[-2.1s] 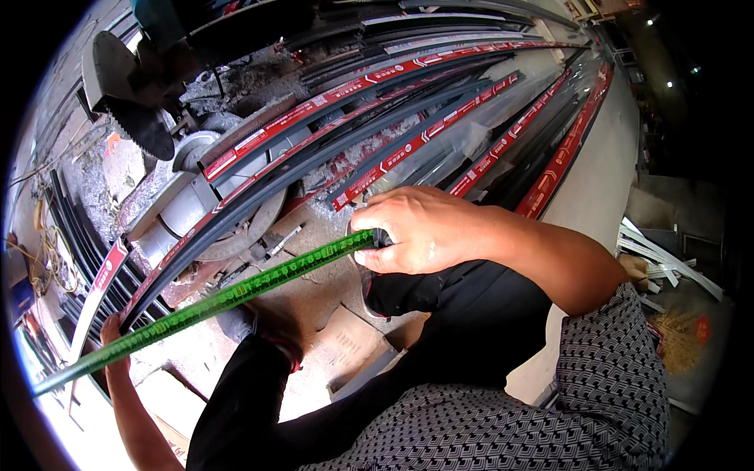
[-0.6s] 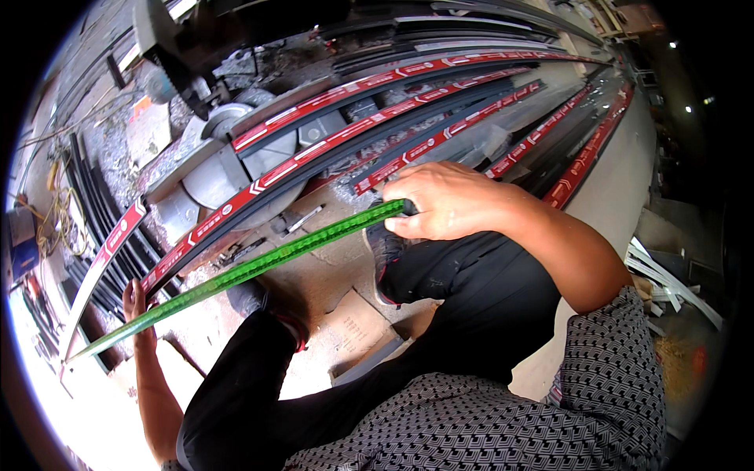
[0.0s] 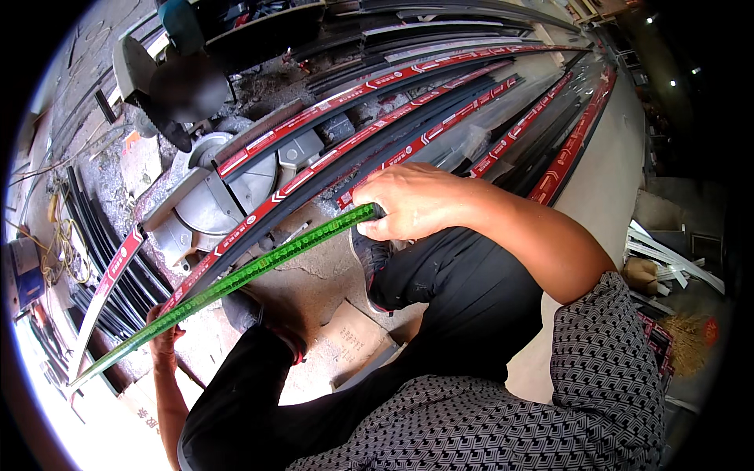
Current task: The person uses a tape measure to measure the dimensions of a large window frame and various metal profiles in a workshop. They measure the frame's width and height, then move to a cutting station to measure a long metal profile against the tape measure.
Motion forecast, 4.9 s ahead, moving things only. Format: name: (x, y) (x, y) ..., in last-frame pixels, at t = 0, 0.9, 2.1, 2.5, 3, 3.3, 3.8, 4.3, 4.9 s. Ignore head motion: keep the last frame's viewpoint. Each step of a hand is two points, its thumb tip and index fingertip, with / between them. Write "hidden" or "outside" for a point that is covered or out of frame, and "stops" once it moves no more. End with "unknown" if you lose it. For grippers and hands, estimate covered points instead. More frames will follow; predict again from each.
green tape measure: (236, 280) (223, 288) (239, 275) (231, 275) (242, 258) (238, 240) (234, 238) (209, 251) (205, 258)
long dark metal profile with red film: (336, 155) (320, 176) (383, 143) (392, 138) (404, 133) (402, 132) (341, 183) (326, 207) (333, 206)
left hand: (172, 311)/(167, 306) (198, 314)/(204, 323) (203, 308)/(200, 307) (195, 303)/(192, 297) (245, 241)/(238, 241) (331, 185)/(323, 176) (317, 220)/(308, 217) (257, 262)/(278, 265) (262, 277)/(263, 274)
right hand: (371, 230)/(377, 214) (378, 226)/(383, 205) (370, 229)/(372, 208) (361, 225)/(371, 206) (370, 217)/(377, 197) (376, 210)/(384, 192) (386, 202)/(393, 187) (379, 201)/(392, 185) (367, 205)/(377, 188)

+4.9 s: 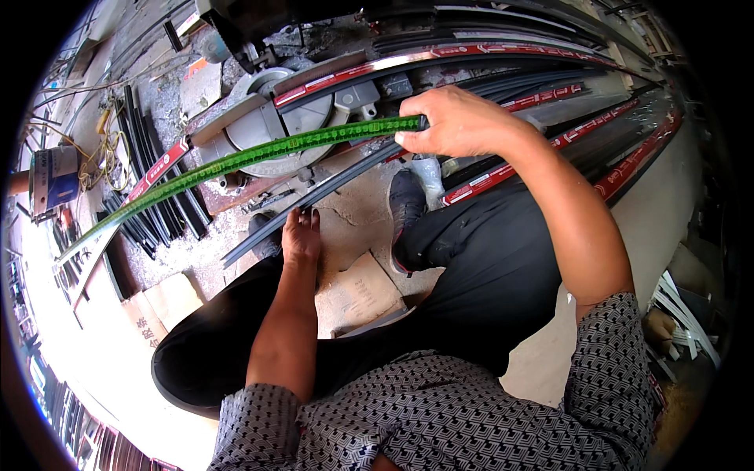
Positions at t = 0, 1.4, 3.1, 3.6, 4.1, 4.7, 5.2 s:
green tape measure: (242, 159) (112, 172) (160, 204) (175, 193) (178, 194) (198, 184) (188, 191)
long dark metal profile with red film: (377, 157) (220, 135) (261, 134) (291, 124) (290, 124) (295, 128) (303, 123)
left hand: (293, 208)/(296, 206) (69, 238)/(75, 215) (57, 285)/(60, 258) (58, 287)/(60, 267) (58, 290)/(58, 274) (64, 277)/(68, 261) (58, 280)/(67, 260)
right hand: (403, 140)/(417, 131) (347, 139)/(366, 123) (354, 125)/(370, 118) (342, 125)/(351, 100) (334, 126)/(339, 95) (332, 133)/(341, 105) (331, 130)/(341, 102)

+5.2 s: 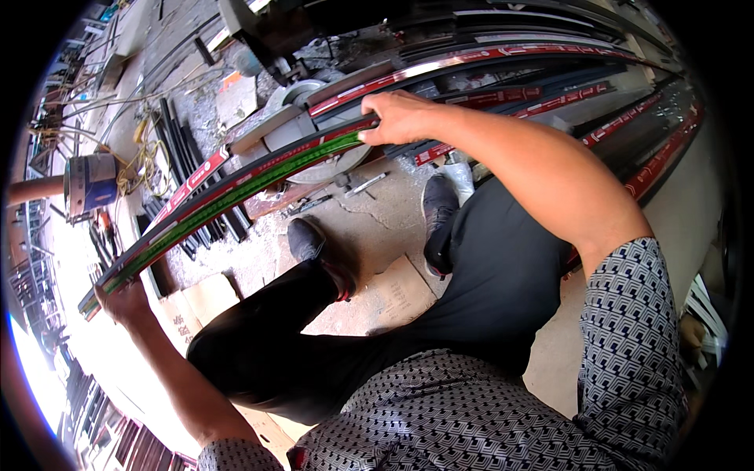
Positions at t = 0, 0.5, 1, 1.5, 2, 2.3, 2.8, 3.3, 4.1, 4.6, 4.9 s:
green tape measure: (230, 198) (224, 196) (223, 184) (208, 191) (201, 195) (195, 194) (170, 209) (168, 210) (186, 222) (189, 225) (191, 227)
long dark metal profile with red film: (336, 132) (331, 128) (325, 120) (304, 111) (301, 105) (296, 103) (268, 112) (256, 130) (281, 145) (281, 150) (280, 151)
left hand: (97, 280)/(107, 261) (114, 250)/(123, 240) (117, 236)/(123, 229) (112, 250)/(120, 245) (118, 252)/(128, 246) (117, 247)/(129, 239) (122, 222)/(138, 211) (132, 198)/(155, 186) (185, 184)/(209, 170) (187, 186)/(213, 171) (193, 187)/(215, 172)
right hand: (363, 139)/(370, 110) (360, 137)/(370, 109) (356, 126)/(370, 103) (330, 116)/(346, 86) (326, 113)/(342, 73) (318, 112)/(334, 68) (300, 116)/(319, 73) (294, 132)/(316, 90) (310, 152)/(328, 114) stops

